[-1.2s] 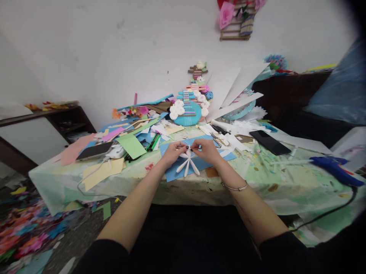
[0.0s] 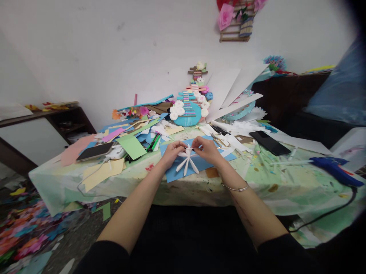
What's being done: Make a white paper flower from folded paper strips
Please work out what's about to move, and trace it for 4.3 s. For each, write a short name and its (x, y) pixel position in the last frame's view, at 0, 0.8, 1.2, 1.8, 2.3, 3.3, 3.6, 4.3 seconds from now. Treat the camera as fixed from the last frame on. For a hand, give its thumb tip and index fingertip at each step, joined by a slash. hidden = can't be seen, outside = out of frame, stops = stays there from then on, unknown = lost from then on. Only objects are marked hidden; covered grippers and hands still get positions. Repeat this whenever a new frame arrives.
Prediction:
white paper flower: (188, 158) (189, 157) (190, 157) (190, 154) (188, 150) (191, 152) stops
thin wooden stick: hidden hidden hidden hidden (210, 134) (217, 139) stops
right hand: (197, 150)/(194, 148) (196, 148)/(192, 150) (196, 148)/(193, 150) (197, 146)/(195, 144) (193, 143)/(194, 145) (195, 139)/(193, 142) (195, 140)/(194, 142) (195, 144)/(194, 142)

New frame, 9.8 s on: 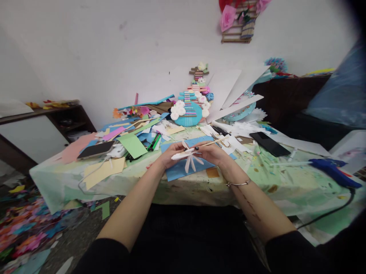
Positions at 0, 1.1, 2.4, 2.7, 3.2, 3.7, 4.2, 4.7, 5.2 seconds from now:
white paper flower: (189, 156) (189, 157) (187, 149) (187, 148) (187, 148) (186, 148) (183, 146) (184, 149) (185, 152)
thin wooden stick: (213, 142) (210, 143) (211, 145) (211, 145) (211, 145) (211, 144) (222, 136) (220, 144) (209, 147)
left hand: (188, 151)/(188, 149) (189, 152)/(188, 146) (186, 147)/(185, 140) (186, 147)/(185, 140) (186, 146)/(185, 140) (185, 146)/(183, 139) (183, 144)/(179, 138) (184, 148)/(183, 140) (185, 152)/(188, 143)
right hand: (197, 150)/(194, 148) (196, 150)/(193, 147) (193, 144)/(190, 141) (193, 144)/(190, 142) (194, 144)/(190, 142) (193, 145)/(190, 140) (209, 132)/(204, 134) (208, 134)/(206, 129) (210, 136)/(211, 131)

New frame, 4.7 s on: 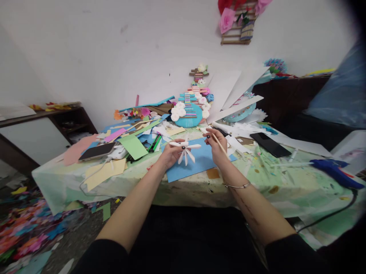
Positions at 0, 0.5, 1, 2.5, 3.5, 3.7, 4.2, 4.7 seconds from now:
white paper flower: (185, 150) (186, 154) (189, 155) (189, 161) stops
thin wooden stick: (220, 145) (209, 148) (196, 136) hidden hidden hidden hidden hidden
left hand: (185, 149)/(184, 141) (185, 153)/(189, 145) (186, 156)/(189, 149) (188, 153)/(189, 150) (191, 153)/(192, 149) stops
right hand: (208, 135)/(206, 130) (210, 137)/(211, 133) (195, 148)/(193, 147) (193, 150)/(194, 152) (198, 151)/(190, 146) stops

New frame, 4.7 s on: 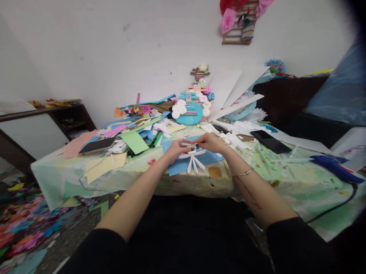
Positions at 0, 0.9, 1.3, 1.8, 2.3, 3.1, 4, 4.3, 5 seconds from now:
white paper flower: (193, 157) (193, 157) (192, 157) (193, 156) (192, 154) (191, 152) stops
right hand: (200, 145)/(191, 143) (198, 145)/(189, 144) (196, 146)/(191, 146) (195, 146)/(195, 150) (194, 144)/(194, 145) (196, 143)/(193, 145) (197, 141)/(195, 142) stops

